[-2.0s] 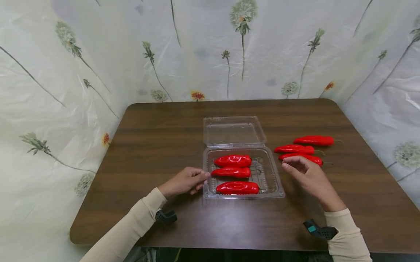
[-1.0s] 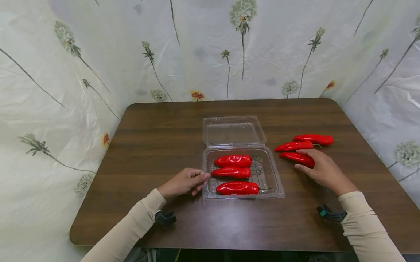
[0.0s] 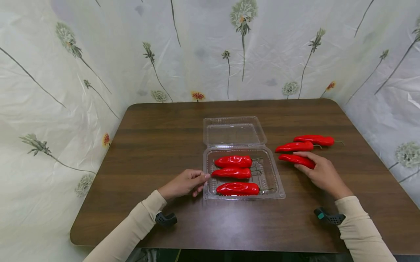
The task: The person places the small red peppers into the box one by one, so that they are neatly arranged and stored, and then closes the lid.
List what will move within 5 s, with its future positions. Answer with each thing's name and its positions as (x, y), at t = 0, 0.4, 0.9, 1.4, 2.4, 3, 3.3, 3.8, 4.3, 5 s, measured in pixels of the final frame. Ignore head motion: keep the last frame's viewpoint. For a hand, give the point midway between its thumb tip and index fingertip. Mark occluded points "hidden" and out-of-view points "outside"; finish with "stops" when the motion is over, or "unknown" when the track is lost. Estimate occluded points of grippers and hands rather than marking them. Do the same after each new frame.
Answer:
small red pepper: (297, 159) (296, 159) (293, 157) (282, 156) (235, 161) (231, 163) (231, 163) (235, 165) stops
right hand: (300, 158) (298, 157) (294, 156) (282, 156) (243, 160) (238, 162) (238, 163) (248, 157) (288, 137) (297, 141)

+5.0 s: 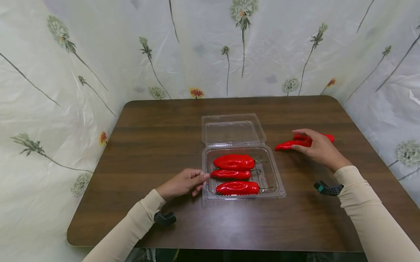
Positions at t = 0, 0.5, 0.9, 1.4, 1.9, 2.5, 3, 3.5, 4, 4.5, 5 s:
small red pepper: (294, 145) (293, 144) (293, 145) (291, 145) (287, 141) (277, 142) (267, 147) (252, 157) (241, 165) (237, 172) (236, 175)
right hand: (297, 139) (296, 143) (295, 145) (293, 145) (290, 141) (281, 143) (271, 148) (259, 156) (250, 165) (246, 171) (244, 174)

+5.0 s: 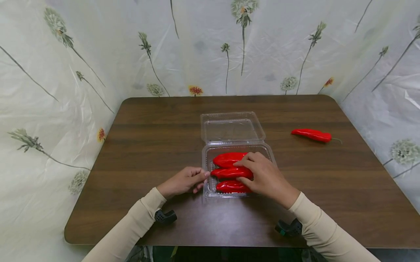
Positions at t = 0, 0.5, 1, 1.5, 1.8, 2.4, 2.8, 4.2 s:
small red pepper: (312, 135) (312, 135) (312, 135) (312, 135) (312, 135) (309, 133) (310, 133) (303, 136)
right hand: (244, 172) (246, 172) (254, 164) (282, 144) (293, 139) (308, 133) (312, 131) (306, 135)

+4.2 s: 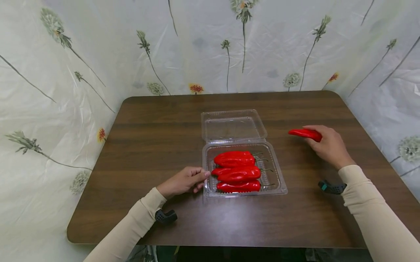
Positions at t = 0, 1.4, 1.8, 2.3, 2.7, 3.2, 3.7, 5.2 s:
small red pepper: (306, 134) (279, 141) (273, 145) (255, 161) (242, 175) (239, 184) (239, 186) (242, 185)
right hand: (310, 133) (282, 141) (275, 146) (260, 161) (251, 173) (246, 181) (242, 184) (275, 143)

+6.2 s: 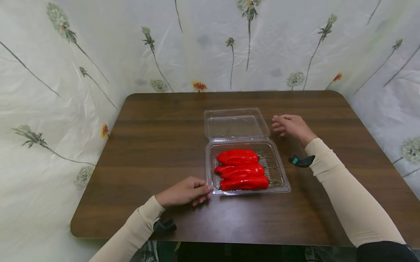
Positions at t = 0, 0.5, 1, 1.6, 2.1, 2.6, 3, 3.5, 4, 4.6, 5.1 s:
clear plastic box with hinged lid: (243, 153) (243, 153) (243, 153) (243, 148) (244, 144) (245, 143) (248, 148) (249, 162) (249, 165) stops
right hand: (279, 119) (269, 122) (270, 122) (274, 118) (279, 116) (285, 120) (289, 129) (291, 145) (291, 157) (289, 162) (288, 162)

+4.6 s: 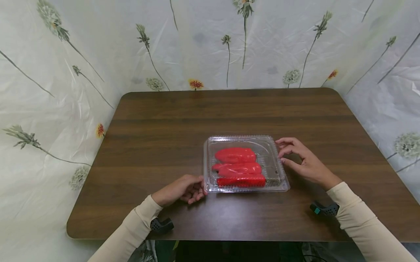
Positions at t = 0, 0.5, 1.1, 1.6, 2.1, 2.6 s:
right hand: (285, 159) (285, 159) (288, 157) (296, 168) (290, 190) (289, 192)

